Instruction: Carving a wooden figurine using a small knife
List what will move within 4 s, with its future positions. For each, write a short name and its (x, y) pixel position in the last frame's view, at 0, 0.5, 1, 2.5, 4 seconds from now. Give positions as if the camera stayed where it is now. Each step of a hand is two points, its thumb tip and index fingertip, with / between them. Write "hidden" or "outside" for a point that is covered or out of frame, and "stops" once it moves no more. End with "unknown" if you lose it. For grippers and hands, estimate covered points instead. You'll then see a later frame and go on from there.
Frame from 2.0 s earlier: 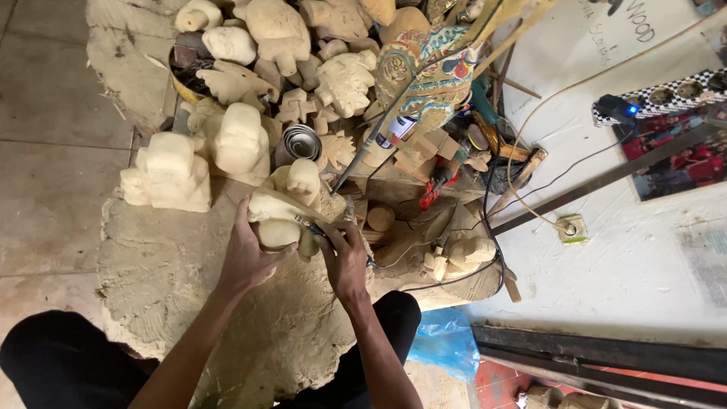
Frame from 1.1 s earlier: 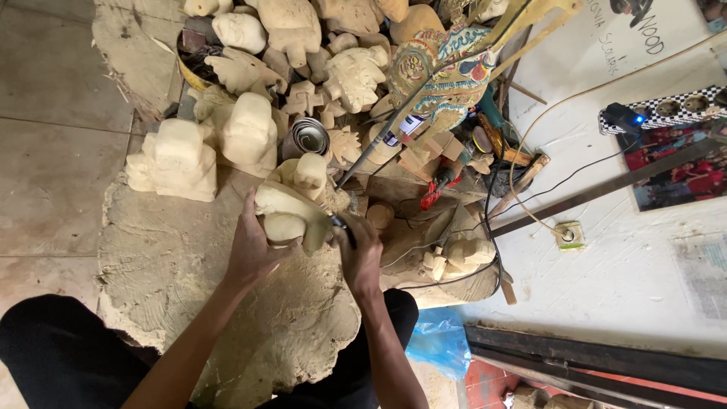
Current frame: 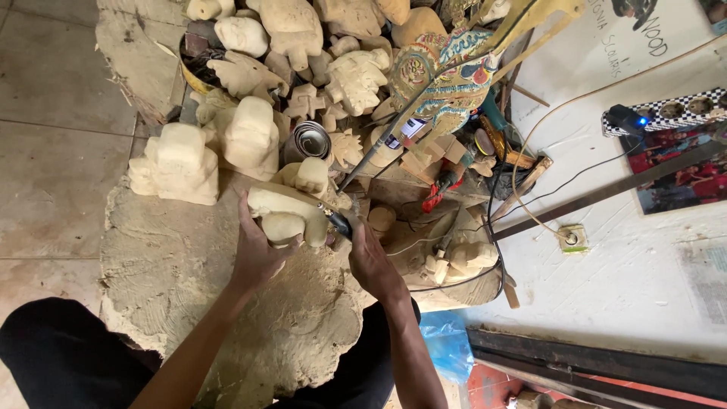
black corded rotary carving tool: (341, 224) (341, 216) (326, 229) stops
right hand: (351, 246)/(342, 219) (355, 248)/(348, 212) (331, 249)/(329, 225) (339, 243)/(333, 233) (335, 241)/(334, 224)

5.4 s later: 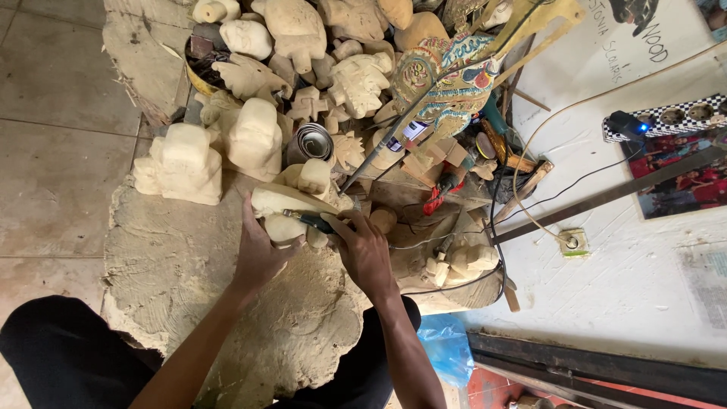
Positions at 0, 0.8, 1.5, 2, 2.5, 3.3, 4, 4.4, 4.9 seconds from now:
black corded rotary carving tool: (317, 223) (325, 226) (322, 225) (326, 228) (319, 225) (319, 224) (325, 227) (330, 231) (320, 227)
right hand: (330, 235)/(327, 223) (336, 238)/(336, 229) (331, 239)/(332, 227) (337, 242)/(339, 234) (330, 239)/(330, 227) (328, 240)/(328, 227) (336, 240)/(334, 225) (341, 245)/(340, 230) (328, 240)/(328, 226)

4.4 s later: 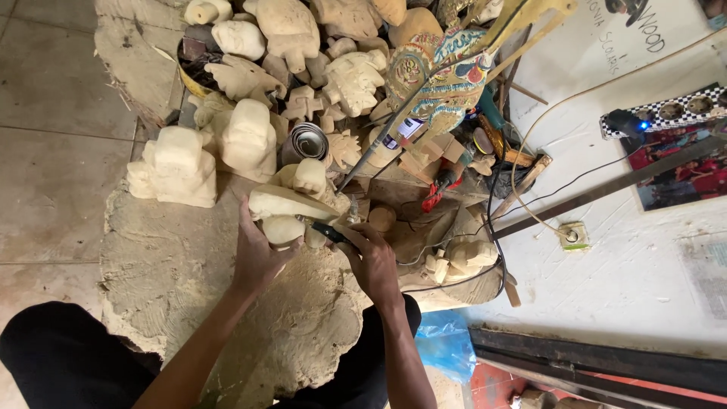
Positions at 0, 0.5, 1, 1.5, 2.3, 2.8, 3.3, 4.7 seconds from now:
black corded rotary carving tool: (327, 231) (317, 227) (324, 228) (325, 230) (335, 238) (322, 245) stops
left hand: (306, 244)/(244, 198) (307, 244)/(245, 197) (304, 245)/(245, 198) (306, 245)/(247, 198) (312, 251)/(248, 209) (316, 244)/(257, 210) (310, 242)/(264, 215) (308, 242)/(262, 214)
right hand: (338, 244)/(337, 230) (325, 240)/(325, 226) (335, 242)/(336, 233) (331, 244)/(334, 232) (332, 245)/(331, 235) (320, 250)/(319, 238) (323, 247)/(318, 237) (321, 249)/(320, 249)

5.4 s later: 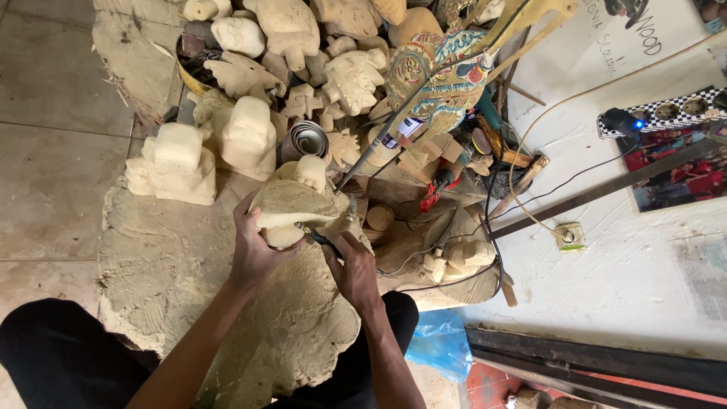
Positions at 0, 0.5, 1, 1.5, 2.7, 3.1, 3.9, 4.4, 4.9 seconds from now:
black corded rotary carving tool: (324, 241) (316, 233) (330, 230) (332, 236) (320, 231) (321, 229) (325, 229) (330, 226) (323, 227)
left hand: (307, 239)/(261, 211) (308, 240)/(263, 210) (306, 240)/(260, 209) (305, 239)/(260, 209) (308, 240)/(255, 199) (304, 240)/(250, 196) (301, 238)/(258, 187) (309, 239)/(262, 188) (310, 239)/(267, 185)
right hand: (321, 244)/(322, 241) (320, 239)/(315, 231) (333, 239)/(330, 231) (332, 245)/(331, 235) (320, 239)/(314, 231) (321, 238)/(315, 229) (320, 237)/(317, 227) (324, 234)/(322, 224) (321, 231)/(315, 223)

